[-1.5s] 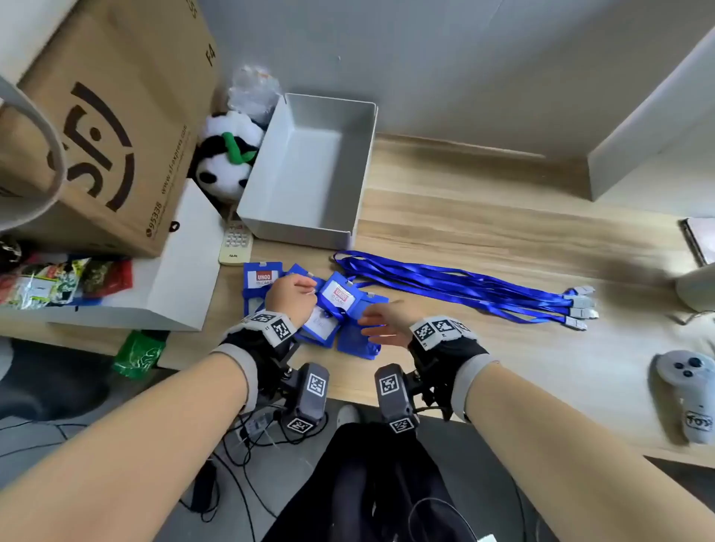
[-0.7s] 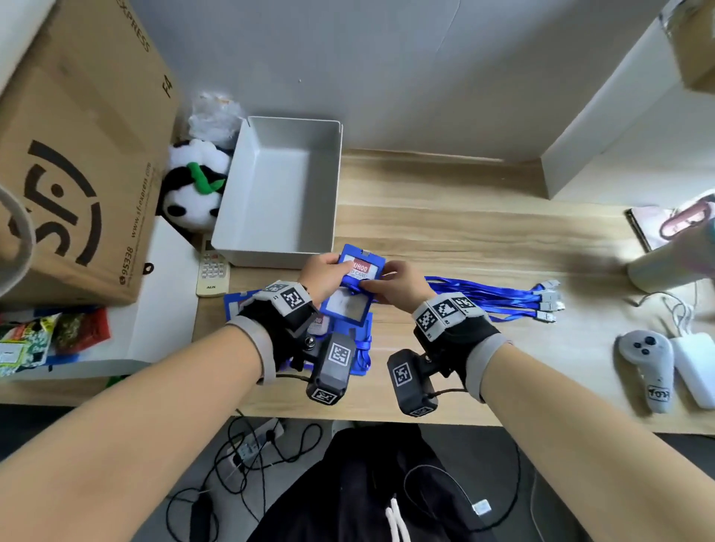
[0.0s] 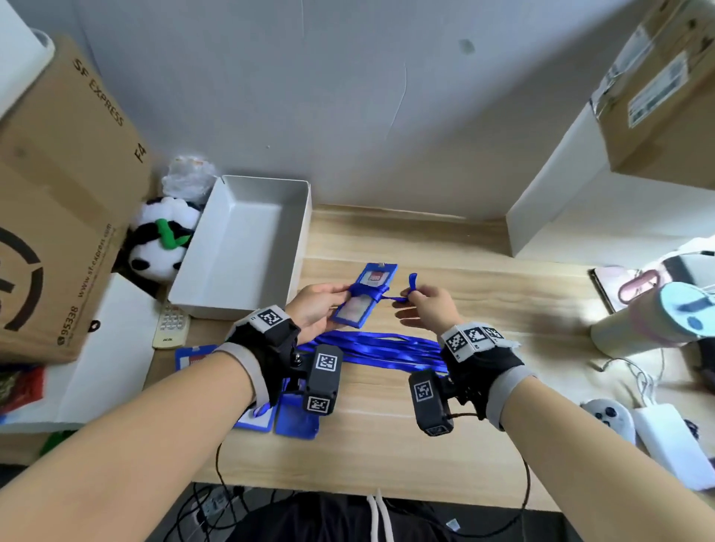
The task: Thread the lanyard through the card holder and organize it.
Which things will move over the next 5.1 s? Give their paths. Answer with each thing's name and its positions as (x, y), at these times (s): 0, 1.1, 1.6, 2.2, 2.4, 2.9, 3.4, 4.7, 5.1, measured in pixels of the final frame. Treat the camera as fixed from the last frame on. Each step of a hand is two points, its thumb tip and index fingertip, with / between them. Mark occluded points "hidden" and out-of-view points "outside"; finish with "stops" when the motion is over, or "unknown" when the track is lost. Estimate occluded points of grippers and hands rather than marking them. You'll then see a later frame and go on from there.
blue card holder with white card: (365, 294) (357, 311) (348, 264) (348, 289) (354, 306) (359, 328) (356, 332) (351, 321) (352, 323)
blue lanyard with metal hook: (385, 294) (355, 312) (384, 315) (398, 316) (406, 308) (409, 318) (405, 324) stops
left hand: (349, 297)/(358, 287) (351, 293)/(365, 288) (329, 253)/(337, 244) (335, 281)/(338, 271) (356, 302)/(358, 297) (382, 304)/(379, 306) (382, 300)/(379, 308) (367, 306)/(368, 303) (367, 310)/(371, 305)
right hand: (414, 296)/(402, 298) (374, 267)/(357, 291) (403, 298)/(389, 294) (391, 272)/(392, 286) (389, 268)/(388, 278) (386, 279)/(384, 290) (382, 275)/(384, 294) (384, 283)/(387, 287) (379, 293)/(385, 293)

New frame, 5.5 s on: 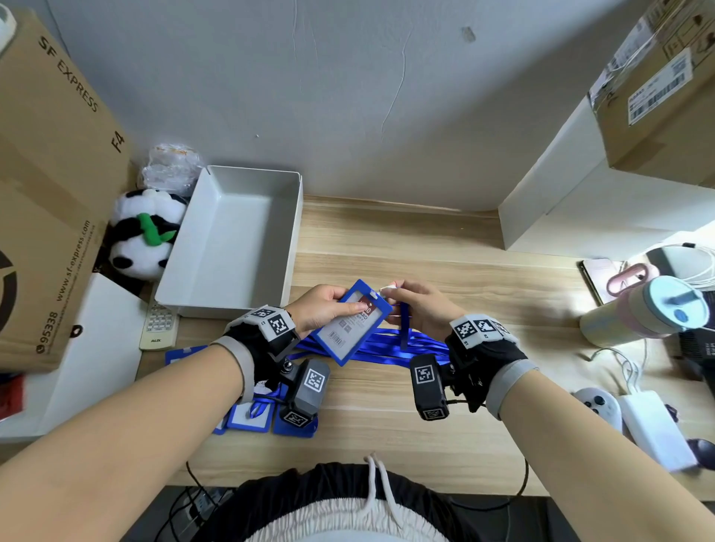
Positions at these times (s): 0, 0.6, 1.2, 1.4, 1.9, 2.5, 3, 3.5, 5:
blue card holder with white card: (352, 323) (352, 325) (346, 326) (349, 326) (344, 320) (310, 316) (291, 341) (270, 353) (379, 355)
blue lanyard with metal hook: (404, 322) (406, 324) (407, 326) (403, 325) (413, 328) (399, 279) (306, 233) (241, 195) (260, 260)
left hand: (367, 307)/(370, 304) (365, 309)/(374, 302) (359, 307)/(367, 305) (371, 297)/(373, 304) (367, 296)/(366, 303) (321, 286)/(323, 298) (301, 298)/(305, 321) (281, 324)/(286, 333) (381, 341)/(381, 323)
right hand: (382, 290)/(386, 292) (380, 296)/(380, 293) (380, 293)/(375, 299) (377, 287)/(366, 300) (373, 293)/(371, 292) (402, 257)/(405, 267) (317, 178)/(311, 194) (248, 168)/(238, 173) (490, 355)/(489, 372)

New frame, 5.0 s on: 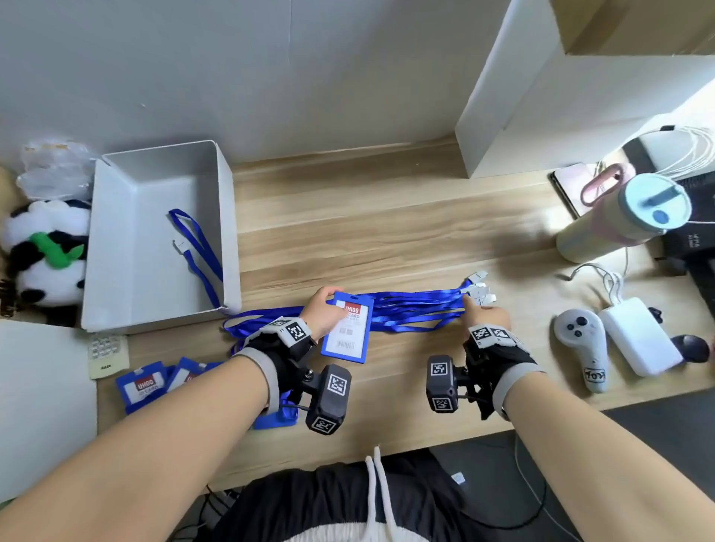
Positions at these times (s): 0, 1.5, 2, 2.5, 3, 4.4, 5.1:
blue card holder with white card: (347, 327) (285, 304) (296, 304) (318, 306) (315, 305) (305, 305) (306, 313)
blue lanyard with white clip: hidden (345, 290) (361, 304) (354, 299) (350, 286) (375, 293) (370, 298)
left hand: (345, 314)/(343, 292) (285, 278)/(295, 272) (303, 275)/(305, 268) (309, 275)/(319, 284) (312, 267)/(319, 287) (299, 285)/(308, 277) (301, 291)/(316, 277)
right hand: (465, 299)/(466, 317) (311, 266)/(302, 258) (319, 261)/(321, 281) (317, 258)/(314, 275) (319, 246)/(318, 254) (338, 262)/(335, 269) (338, 290)/(330, 298)

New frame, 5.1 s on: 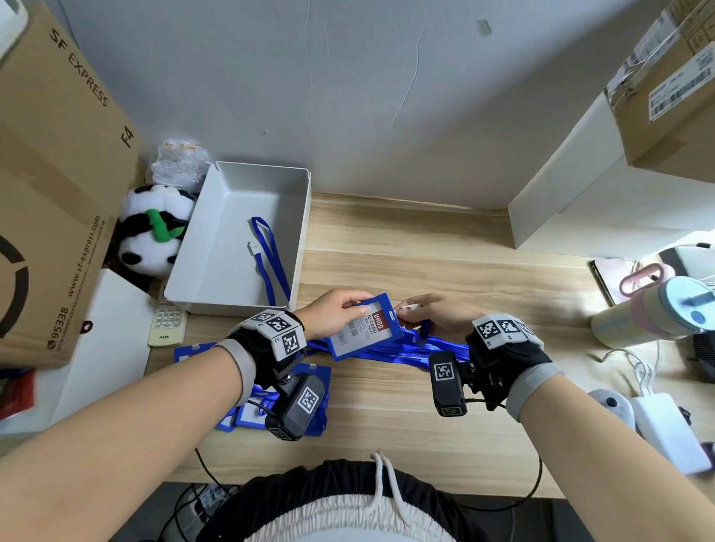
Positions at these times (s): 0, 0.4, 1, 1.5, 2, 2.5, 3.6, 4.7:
blue card holder with white card: (364, 327) (353, 332) (353, 337) (387, 285) (338, 225) (309, 233) (400, 311) (322, 308)
blue lanyard with white clip: (425, 327) (421, 329) (414, 333) (428, 319) (423, 283) (470, 260) (416, 302) (349, 305)
blue lanyard with white clip: hidden hidden hidden hidden hidden (454, 329) (436, 347) (434, 268)
left hand: (367, 307)/(379, 299) (368, 312)/(372, 310) (371, 321)/(368, 320) (362, 296)/(364, 294) (301, 212)/(312, 226) (273, 236)/(284, 234) (391, 288)/(400, 289) (309, 288)/(314, 298)
right hand: (396, 315)/(388, 320) (395, 312)/(391, 320) (388, 313)/(391, 323) (430, 273)/(429, 284) (432, 312)/(443, 317) (558, 268)/(556, 278) (397, 264)/(395, 286) (519, 247)/(515, 249)

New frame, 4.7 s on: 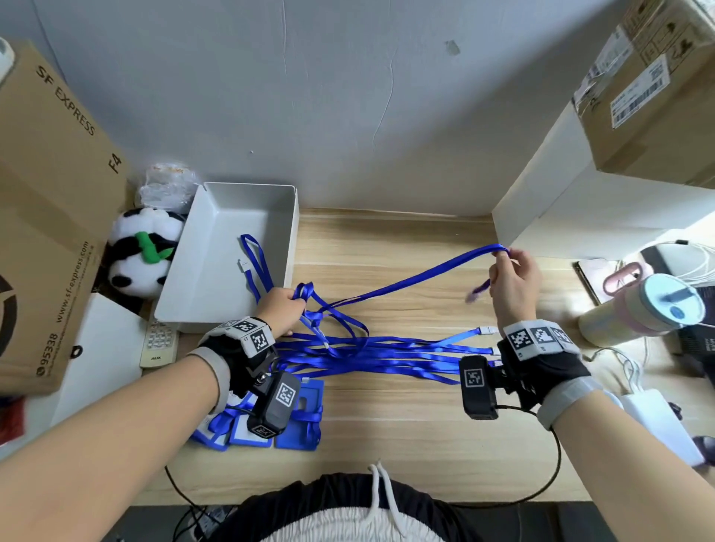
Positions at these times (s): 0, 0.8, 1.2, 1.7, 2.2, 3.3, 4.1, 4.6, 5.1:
blue card holder with white card: (312, 322) (334, 274) (355, 274) (339, 259) (337, 187) (312, 235) (321, 268) stops
blue lanyard with white clip: (337, 317) (360, 294) (369, 313) (395, 301) (414, 270) (441, 262) (438, 270) (441, 272) (449, 281)
blue lanyard with white clip: (419, 277) (409, 307) (393, 358) stops
left hand: (298, 302)/(302, 312) (311, 262)/(319, 268) (336, 267)/(343, 273) (315, 243)/(330, 217) (309, 192)/(304, 172) (286, 227)/(296, 235) (314, 275)/(322, 283) (339, 269)/(342, 261) (342, 285)/(338, 258)
right hand: (499, 253)/(495, 255) (430, 298)/(423, 311) (408, 292)/(400, 274) (407, 283)/(400, 296) (455, 290)/(472, 283) (528, 271)/(528, 276) (497, 279)/(501, 275) (486, 286)/(497, 277) (489, 286)/(514, 281)

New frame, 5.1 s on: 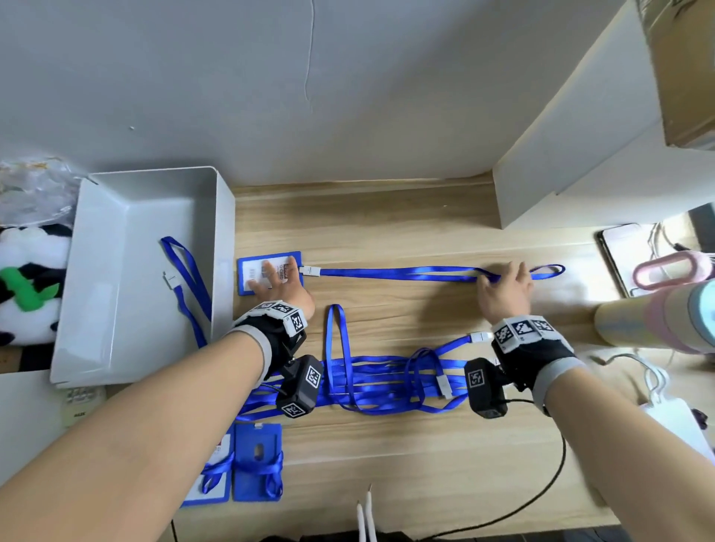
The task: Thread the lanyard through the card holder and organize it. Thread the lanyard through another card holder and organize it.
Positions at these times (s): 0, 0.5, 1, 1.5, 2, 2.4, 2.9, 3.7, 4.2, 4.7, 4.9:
blue card holder with white card: (269, 273) (268, 273) (265, 280) (260, 287) stops
blue lanyard with white clip: (433, 273) (435, 273) (433, 276) (430, 288) stops
blue card holder: (258, 462) (258, 462) (258, 462) (258, 462) (258, 462) (278, 422) (301, 387) (299, 384) (301, 423) (285, 393) (299, 403)
blue lanyard with metal hook: (265, 469) (265, 469) (265, 469) (265, 469) (265, 469) (283, 434) (318, 400) (318, 391) (336, 370) (297, 401) (311, 408)
left hand: (297, 294)/(290, 257) (296, 294)/(289, 258) (294, 296)/(298, 279) (264, 389)/(270, 398) (206, 419)/(218, 429) (257, 417)/(254, 432) (287, 394)/(296, 383) (276, 389)/(294, 377) (287, 429)/(294, 392) (261, 376)/(282, 357) (281, 384)/(301, 365)
right hand: (485, 278)/(517, 266) (502, 269)/(540, 268) (473, 286)/(478, 271) (357, 384)/(346, 391) (268, 439)/(279, 433) (299, 402)/(308, 413) (330, 395)/(319, 391) (348, 366)/(341, 377) (386, 328)/(383, 345) (372, 356)/(366, 337) (336, 351)/(314, 343)

